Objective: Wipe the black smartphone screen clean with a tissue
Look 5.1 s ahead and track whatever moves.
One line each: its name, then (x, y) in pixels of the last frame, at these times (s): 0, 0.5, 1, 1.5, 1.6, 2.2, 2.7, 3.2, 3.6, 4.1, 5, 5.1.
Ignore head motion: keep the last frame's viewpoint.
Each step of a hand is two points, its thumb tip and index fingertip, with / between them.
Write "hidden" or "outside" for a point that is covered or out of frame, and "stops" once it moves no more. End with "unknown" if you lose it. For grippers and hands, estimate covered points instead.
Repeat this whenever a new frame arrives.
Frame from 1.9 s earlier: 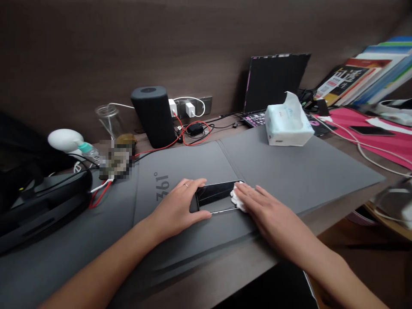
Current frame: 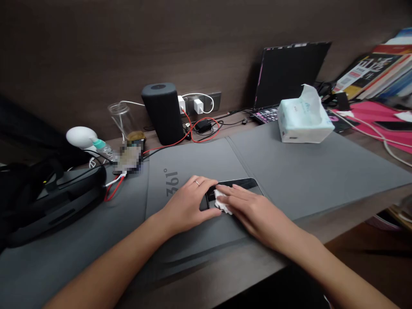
crumpled white tissue: (222, 202) (251, 192) (226, 192) (254, 189) (245, 188) (250, 186) (242, 188) (230, 186) (234, 186) (245, 189) (238, 190) (254, 187)
right hand: (234, 206)/(218, 202) (261, 201)/(249, 196) (227, 196)/(228, 203) (254, 192)/(257, 199) (248, 193)/(251, 202) (249, 190)/(248, 196) (244, 194)/(245, 200) (238, 194)/(240, 202) (241, 193)/(243, 202) (250, 192)/(254, 202) (241, 193)/(246, 201) (253, 191)/(258, 200)

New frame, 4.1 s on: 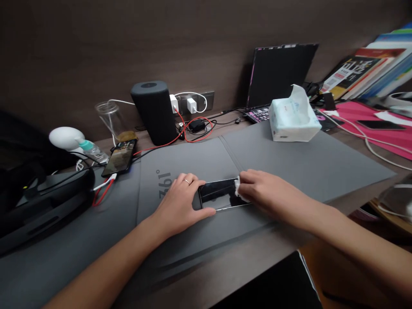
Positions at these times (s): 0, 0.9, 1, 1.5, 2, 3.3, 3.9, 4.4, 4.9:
crumpled white tissue: (238, 187) (231, 189) (247, 186) (204, 192) (207, 189) (206, 196) (240, 196) (215, 202) (236, 180)
right hand: (243, 190)/(247, 201) (235, 191)/(240, 199) (246, 189)/(251, 198) (209, 193)/(212, 198) (209, 187)/(214, 193) (206, 194)/(214, 195) (245, 204)/(237, 200) (220, 208)/(217, 212) (238, 182)/(236, 187)

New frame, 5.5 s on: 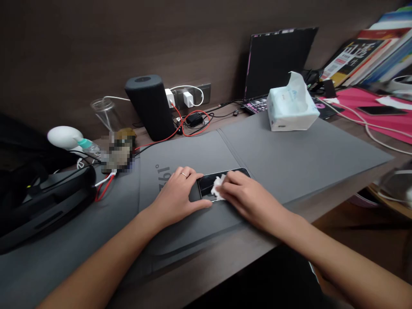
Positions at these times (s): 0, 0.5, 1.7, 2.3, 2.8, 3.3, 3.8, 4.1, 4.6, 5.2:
crumpled white tissue: (218, 187) (220, 173) (235, 152) (235, 152) (235, 152) (235, 152) (235, 152) (235, 152) (235, 152) (248, 157)
clear glass screen protector: (222, 181) (222, 181) (222, 181) (222, 184) (224, 184) (224, 184) (225, 182) (216, 172) (208, 159) (207, 159)
left hand: (211, 201)/(206, 178) (211, 201)/(205, 179) (212, 202)/(203, 164) (209, 202)/(204, 163) (211, 202)/(205, 163) (210, 202)/(205, 165) (212, 200)/(208, 166) (201, 177)/(197, 168) (181, 162)/(188, 162) (199, 181)/(205, 177)
right hand: (223, 193)/(220, 197) (220, 175)/(219, 180) (210, 191)/(205, 174) (195, 211)/(196, 178) (194, 210)/(196, 177) (193, 210)/(197, 177) (199, 214)/(198, 174) (244, 175)/(235, 167) (235, 151)/(229, 149) (252, 158)/(247, 154)

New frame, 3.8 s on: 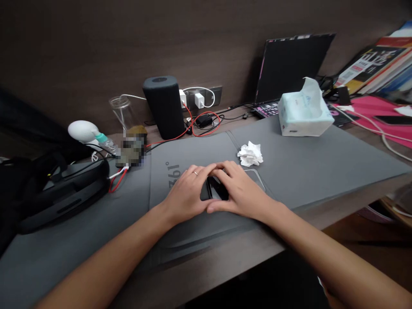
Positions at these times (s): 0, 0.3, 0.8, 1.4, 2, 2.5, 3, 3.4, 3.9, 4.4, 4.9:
crumpled white tissue: (250, 154) (250, 154) (250, 154) (262, 159) (218, 184) (248, 176) (249, 180) (231, 184) (235, 179) (242, 178) (247, 179)
clear glass screen protector: (236, 183) (226, 173) (218, 160) stops
left hand: (221, 200)/(218, 166) (212, 176)/(207, 168) (192, 161)/(197, 162) (209, 180)/(215, 177) (213, 185)/(216, 169) (213, 181)/(216, 169) (215, 186)/(216, 173) (219, 198)/(218, 175) (219, 202)/(220, 174) stops
right hand: (208, 212)/(208, 173) (254, 177)/(245, 169) (246, 153)/(239, 151) (262, 161)/(257, 157) (214, 198)/(208, 183) (254, 189)/(239, 174) (260, 193)/(241, 179) (241, 196)/(225, 182) (243, 194)/(228, 178) (248, 193)/(232, 177) (255, 194)/(238, 178)

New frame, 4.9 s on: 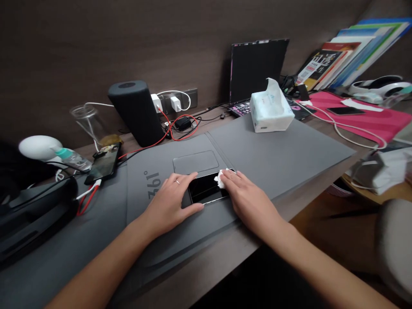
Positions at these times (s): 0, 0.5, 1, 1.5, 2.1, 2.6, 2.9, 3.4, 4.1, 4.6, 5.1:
crumpled white tissue: (220, 179) (225, 180) (204, 197) (213, 192) (229, 174) (220, 191) (189, 199) (237, 148) (248, 148) stops
clear glass screen protector: (196, 162) (196, 162) (196, 162) (196, 162) (196, 162) (196, 162) (196, 162) (196, 162) (198, 162) (215, 184) (213, 185)
left hand: (200, 204)/(198, 175) (200, 204)/(197, 175) (198, 205)/(197, 176) (201, 206)/(197, 174) (192, 199)/(195, 169) (192, 190)/(197, 170) (190, 193)/(197, 170) (196, 192)/(198, 175) (182, 176)/(173, 153) (202, 202)/(198, 177) (200, 202)/(198, 180)
right hand: (233, 191)/(217, 177) (236, 189)/(222, 183) (214, 207)/(199, 199) (221, 203)/(207, 195) (236, 178)/(225, 174) (234, 200)/(215, 192) (199, 201)/(181, 195) (243, 153)/(234, 153) (211, 158)/(211, 158) (236, 190)/(222, 184) (234, 192)/(222, 176)

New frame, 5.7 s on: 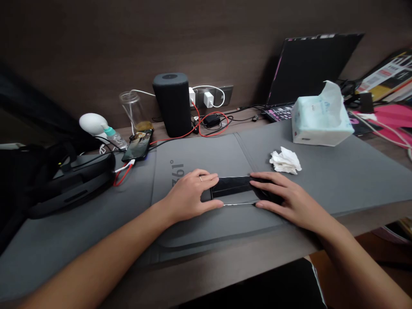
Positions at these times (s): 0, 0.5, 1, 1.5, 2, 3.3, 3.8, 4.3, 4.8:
left hand: (221, 203)/(223, 181) (224, 206)/(223, 181) (224, 204)/(222, 180) (225, 204)/(224, 180) (225, 203)/(224, 181) (227, 208)/(225, 181) (225, 208)/(214, 192) stops
right hand: (259, 201)/(248, 184) (259, 201)/(249, 184) (260, 200)/(248, 183) (259, 201)/(248, 184) (259, 201)/(249, 183) (259, 202)/(249, 181) (259, 202)/(250, 179) (258, 200)/(249, 180) (256, 201)/(249, 176)

